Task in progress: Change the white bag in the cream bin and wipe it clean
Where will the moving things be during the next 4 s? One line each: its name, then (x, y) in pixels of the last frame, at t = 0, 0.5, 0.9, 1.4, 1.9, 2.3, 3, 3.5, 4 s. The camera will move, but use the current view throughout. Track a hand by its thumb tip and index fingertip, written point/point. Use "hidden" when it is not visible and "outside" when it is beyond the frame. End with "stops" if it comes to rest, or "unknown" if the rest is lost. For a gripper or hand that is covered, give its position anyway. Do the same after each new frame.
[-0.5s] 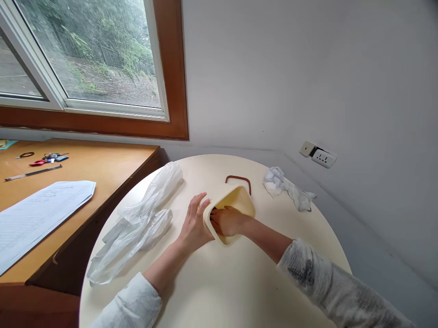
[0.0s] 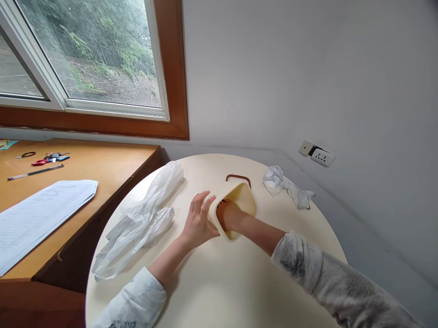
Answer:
cream plastic bin: (233, 210) (228, 203) (226, 204) (224, 198) (220, 194) (222, 197) (232, 209) (233, 208) (226, 206)
purple cloth: hidden (224, 208) (226, 221) (213, 217) (204, 205) (220, 219) (225, 225) (228, 230) (235, 224)
left hand: (224, 226)/(216, 197) (222, 226)/(208, 191) (220, 227)/(204, 189) (217, 217)/(203, 190) (211, 209)/(194, 190) (218, 218)/(200, 190) (223, 226)/(213, 197) (221, 228)/(213, 194) (215, 229)/(210, 189)

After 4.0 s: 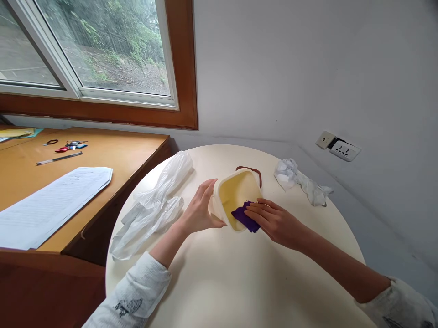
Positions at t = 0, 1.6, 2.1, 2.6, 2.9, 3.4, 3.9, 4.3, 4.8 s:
cream plastic bin: (237, 199) (240, 201) (238, 195) (230, 190) (233, 191) (222, 190) (223, 184) (225, 186) (222, 190)
purple cloth: (246, 217) hidden (238, 216) (262, 187) (258, 167) (203, 173) (200, 194) (217, 206) (247, 193)
left hand: (224, 221)/(220, 180) (232, 218)/(221, 188) (226, 215)/(214, 180) (227, 216)/(208, 177) (227, 217)/(209, 178) (226, 213)/(204, 177) (220, 209)/(212, 183) (224, 211)/(216, 181) (223, 210)/(209, 174)

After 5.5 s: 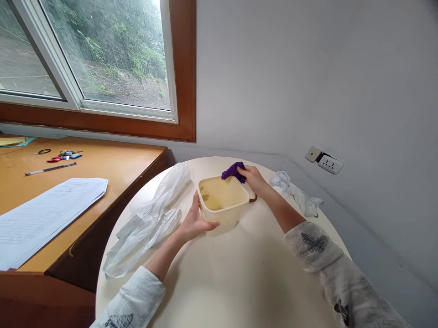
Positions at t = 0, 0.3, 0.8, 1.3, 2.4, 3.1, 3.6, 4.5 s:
cream plastic bin: (222, 201) (223, 202) (224, 211) (253, 219) (302, 216) (285, 210) (240, 176) (240, 177)
purple cloth: (234, 171) (250, 184) (262, 228) (281, 254) (321, 245) (301, 233) (246, 188) (245, 223)
brown square bin rim: (252, 196) (252, 196) (252, 196) (252, 196) (252, 196) (246, 186) (245, 212) (267, 242)
left hand: (219, 221)/(204, 185) (218, 223)/(205, 186) (211, 227)/(213, 195) (226, 223)/(229, 208) (231, 212)/(232, 211) (232, 200)/(234, 202) (224, 221)/(221, 226) (254, 273)/(249, 278)
right hand: (236, 169)/(233, 172) (252, 177)/(249, 180) (259, 214)/(244, 209) (280, 238)/(268, 236) (325, 232)/(313, 225) (305, 219)/(293, 214) (249, 180)/(242, 176) (247, 230)/(235, 219)

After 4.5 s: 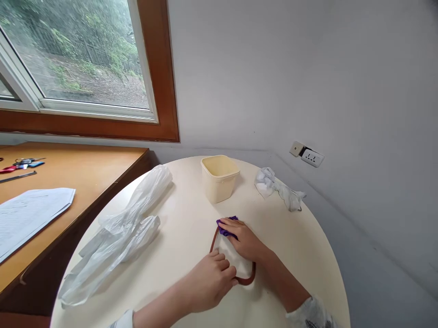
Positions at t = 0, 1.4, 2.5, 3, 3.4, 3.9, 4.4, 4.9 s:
purple cloth: (227, 226) (232, 233) (223, 238) (219, 247) (223, 240) (223, 239) (218, 246) (223, 235)
brown square bin rim: (233, 254) (221, 248) (210, 238) (207, 268) (210, 256) (206, 238) (201, 266) (208, 242)
left hand: (234, 280)/(229, 286) (209, 230)/(200, 241) (198, 217)/(191, 234) (208, 221)/(204, 237) (204, 217)/(196, 231) (189, 214)/(183, 231) (204, 221)/(202, 233) (194, 212)/(190, 227)
right hand: (229, 233)/(217, 223) (232, 224)/(225, 224) (226, 226)/(220, 227) (221, 238)/(213, 239) (225, 230)/(217, 227) (226, 228)/(221, 222) (220, 237)/(211, 229) (225, 226)/(220, 218)

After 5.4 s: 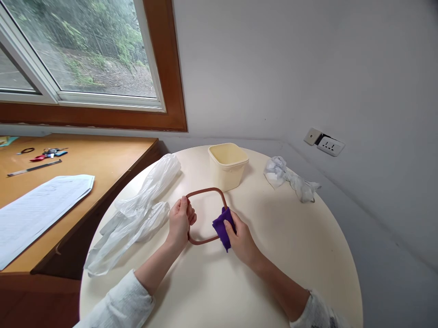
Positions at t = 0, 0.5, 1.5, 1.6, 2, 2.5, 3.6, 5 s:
purple cloth: (224, 228) (227, 226) (234, 222) (236, 221) (251, 211) (258, 210) (235, 231) (275, 208)
brown square bin rim: (206, 216) (209, 216) (214, 226) (215, 226) (216, 220) (224, 208) (228, 208) (254, 202)
left hand: (188, 196)/(186, 211) (190, 197)/(194, 205) (197, 199)/(198, 210) (198, 200)/(198, 210) (197, 202)/(192, 213) (202, 203)/(205, 208) (216, 214)/(208, 224) (214, 210)/(212, 221)

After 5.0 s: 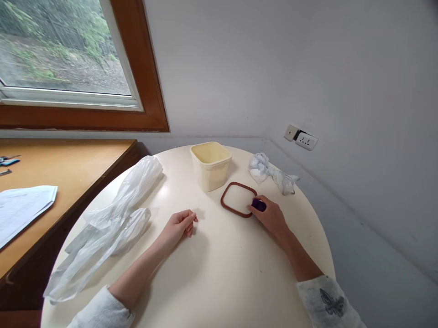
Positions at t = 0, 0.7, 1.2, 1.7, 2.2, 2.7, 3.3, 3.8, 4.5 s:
purple cloth: (259, 204) (247, 214) (214, 231) (210, 231) (214, 227) (270, 197) (272, 207) (274, 213) (274, 213)
long white plastic bag: (107, 224) (107, 224) (107, 224) (107, 224) (107, 224) (107, 224) (107, 224) (107, 224) (123, 223)
left hand: (198, 212)/(196, 224) (199, 214)/(197, 226) (210, 223)/(207, 233) (209, 222)/(203, 231) (204, 219)/(200, 225) (202, 217)/(200, 223) (202, 218)/(200, 224) (142, 201)/(129, 190) (148, 213)/(141, 195)
right hand: (250, 206)/(253, 202) (244, 205)/(238, 205) (212, 220)/(205, 217) (216, 220)/(208, 224) (219, 218)/(216, 220) (273, 199)/(273, 195) (279, 204)/(278, 195) (246, 210)/(240, 201) (206, 193)/(199, 181)

